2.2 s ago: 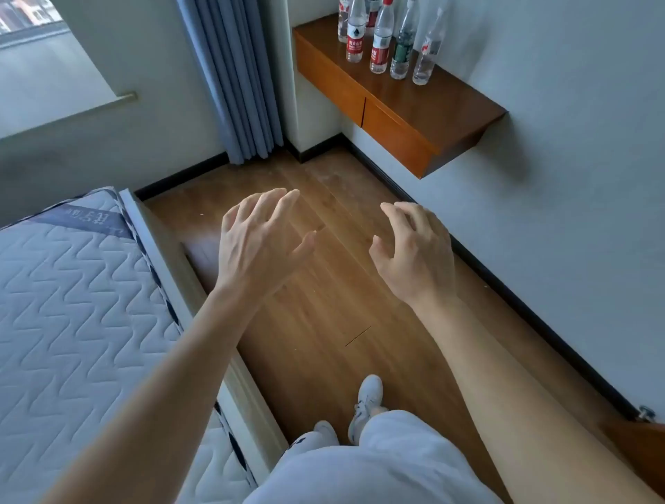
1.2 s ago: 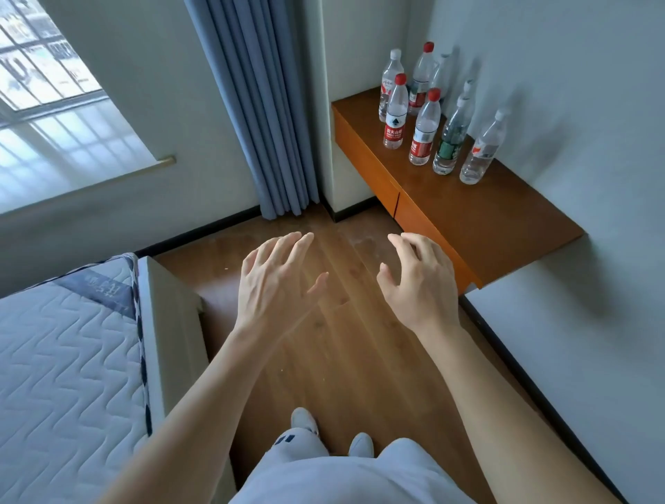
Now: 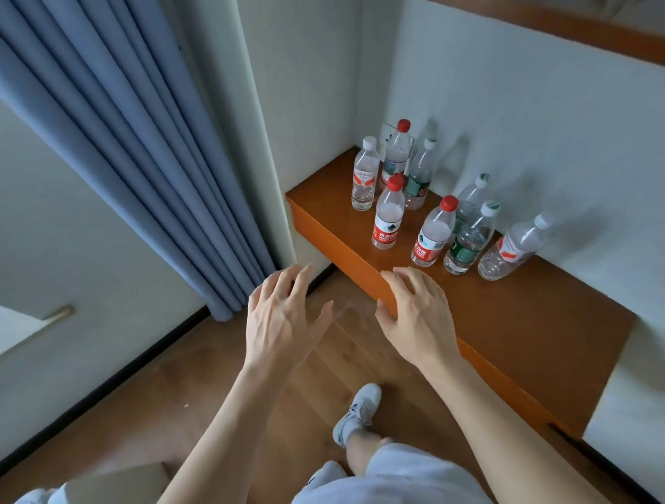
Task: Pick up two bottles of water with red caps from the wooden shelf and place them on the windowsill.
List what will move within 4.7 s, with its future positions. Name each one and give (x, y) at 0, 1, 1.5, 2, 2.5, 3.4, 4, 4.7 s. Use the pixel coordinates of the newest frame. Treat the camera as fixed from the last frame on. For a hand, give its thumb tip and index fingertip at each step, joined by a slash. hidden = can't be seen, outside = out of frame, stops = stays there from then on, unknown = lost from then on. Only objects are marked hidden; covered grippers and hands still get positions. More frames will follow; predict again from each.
red-capped water bottle with red label: (389, 214) (389, 214) (390, 211) (401, 177) (378, 133) (149, 251) outside outside
red-capped water bottle with red label: (433, 234) (433, 234) (438, 232) (445, 199) (434, 158) (222, 218) (13, 322) outside
left hand: (327, 302)/(307, 267) (391, 226)/(371, 198) (398, 227)/(386, 199) (418, 185)/(396, 162) (400, 138)/(384, 117) (176, 236)/(150, 244) outside outside
right hand: (380, 304)/(387, 276) (419, 231)/(454, 228) (415, 224)/(449, 227) (425, 188)/(470, 188) (413, 141)/(450, 137) (198, 232)/(203, 203) outside outside

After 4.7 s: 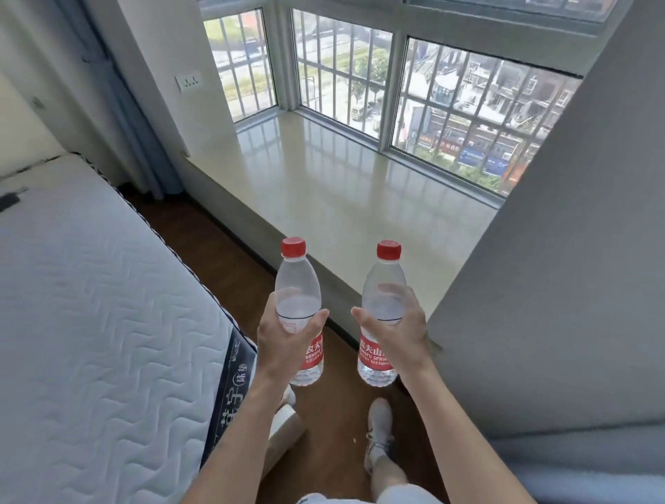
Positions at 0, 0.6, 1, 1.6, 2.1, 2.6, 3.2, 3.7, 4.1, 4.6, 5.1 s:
red-capped water bottle with red label: (299, 312) (289, 197) (246, 173) (145, 124) (134, 101) (161, 70) (213, 77) (233, 113) (246, 129) stops
red-capped water bottle with red label: (382, 313) (339, 183) (292, 156) (193, 106) (175, 89) (193, 66) (225, 62) (242, 102) (250, 118) (253, 127) (251, 126)
left hand: (325, 314)/(300, 297) (306, 199)/(283, 186) (261, 171)/(237, 167) (163, 124)/(141, 120) (148, 101)/(133, 101) (175, 71)/(164, 69) (218, 76)/(218, 78) (233, 116)/(235, 113) (247, 133)/(247, 127) (246, 139)/(247, 137) (245, 142)/(245, 133)
right hand: (352, 312)/(377, 288) (320, 191)/(329, 180) (274, 168)/(285, 156) (184, 117)/(197, 112) (167, 101)/(179, 97) (189, 81)/(200, 78) (226, 82)/(240, 82) (242, 123)/(253, 119) (250, 133)/(263, 135) (251, 141)/(264, 149) (250, 144)/(267, 143)

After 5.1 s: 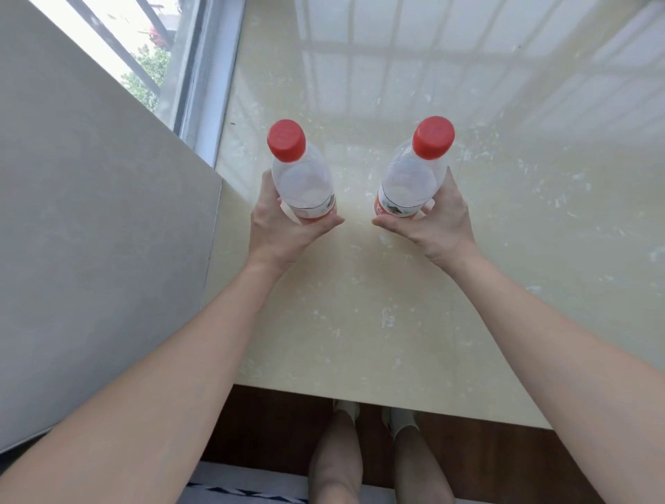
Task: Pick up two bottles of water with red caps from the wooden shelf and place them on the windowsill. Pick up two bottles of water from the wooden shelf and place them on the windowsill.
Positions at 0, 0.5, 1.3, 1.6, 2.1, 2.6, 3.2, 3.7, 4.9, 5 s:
red-capped water bottle with red label: (303, 179) (311, 192) (311, 192) (311, 192) hidden hidden hidden hidden hidden hidden
red-capped water bottle with red label: (412, 177) (511, 166) (511, 166) (511, 166) (511, 166) hidden hidden hidden hidden hidden
left hand: (342, 218)/(298, 176) (266, 259)/(214, 168) unknown
right hand: (374, 220)/(410, 171) (482, 233)/(511, 137) unknown

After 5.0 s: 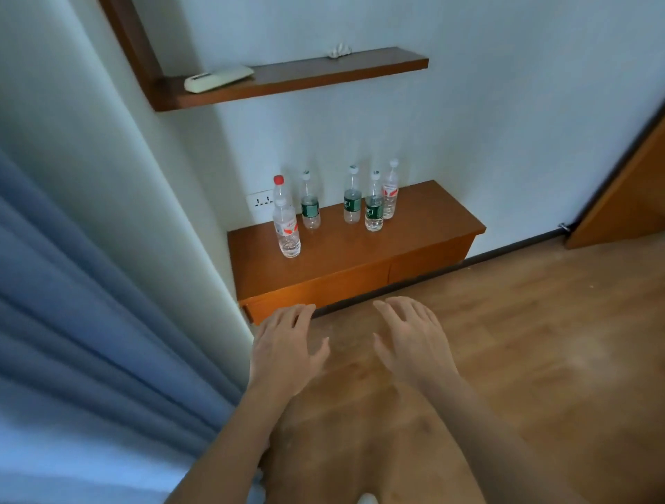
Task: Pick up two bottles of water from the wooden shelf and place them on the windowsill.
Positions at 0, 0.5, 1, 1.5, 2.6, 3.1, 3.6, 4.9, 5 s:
white-capped water bottle with red and white label: (287, 229) (287, 229) (287, 229) (287, 229) (276, 198) (265, 189) (245, 233) outside outside
water bottle with green label and white-green cap: (310, 202) (310, 202) (310, 202) (310, 202) (309, 179) (290, 173) (262, 204) outside outside
left hand: (330, 336)/(313, 304) (320, 262)/(304, 244) (293, 237)/(275, 229) (296, 221)/(267, 222) (292, 190)/(273, 186) (281, 176)/(263, 179) (257, 211)/(235, 222) outside unknown
right hand: (371, 338)/(377, 307) (356, 260)/(358, 246) (331, 218)/(331, 207) (312, 210)/(320, 194) (297, 187)/(306, 175) (279, 182)/(281, 172) (258, 216)/(247, 205) outside outside

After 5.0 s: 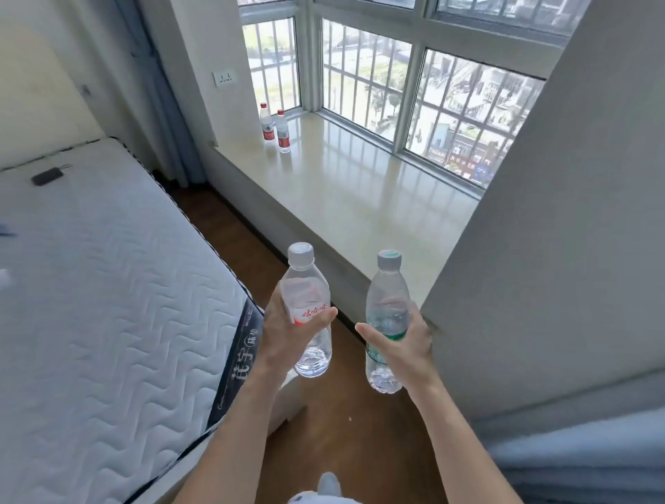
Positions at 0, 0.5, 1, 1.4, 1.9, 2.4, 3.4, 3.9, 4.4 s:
white-capped water bottle with red and white label: (308, 310) (274, 242) (270, 163) (240, 151) (178, 113) (181, 99) (265, 75) (286, 100) (300, 138)
water bottle with green label and white-green cap: (387, 321) (336, 235) (316, 148) (281, 146) (216, 108) (213, 93) (281, 73) (294, 100) (313, 138)
left hand: (335, 312)/(301, 279) (294, 235)/(267, 217) (287, 155)/(264, 145) (254, 143)/(235, 137) (191, 105)/(176, 100) (191, 91)/(178, 90) (267, 72)/(267, 68) (284, 99)/(287, 95) (299, 137)/(301, 135)
right hand: (355, 329)/(381, 308) (315, 236)/(332, 229) (302, 151)/(312, 146) (268, 150)/(276, 144) (203, 111)/(208, 101) (198, 90)/(208, 91) (270, 71)/(282, 72) (285, 103)/(296, 103) (302, 141)/(313, 142)

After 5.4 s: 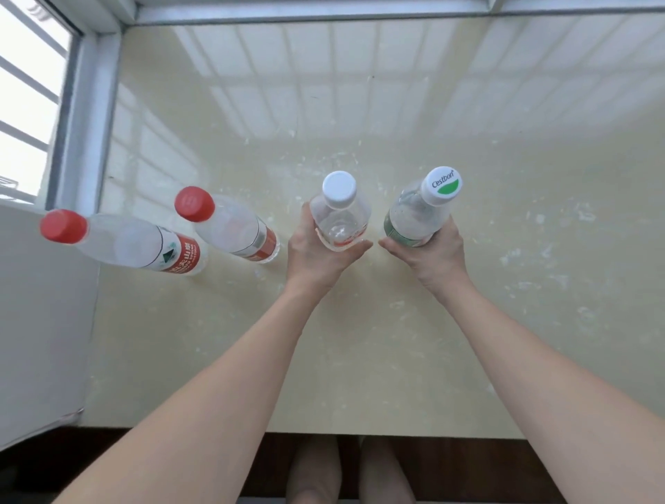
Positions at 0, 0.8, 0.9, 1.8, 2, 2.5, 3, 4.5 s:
white-capped water bottle with red and white label: (340, 213) (346, 232) (346, 232) (346, 232) hidden hidden hidden hidden
water bottle with green label and white-green cap: (420, 211) (445, 228) (445, 228) (445, 228) (445, 228) hidden hidden hidden
left hand: (368, 244)/(333, 211) (378, 361)/(330, 284) (407, 380)/(344, 266) unknown
right hand: (381, 245)/(410, 214) (505, 347)/(510, 286) (546, 352)/(560, 276) unknown

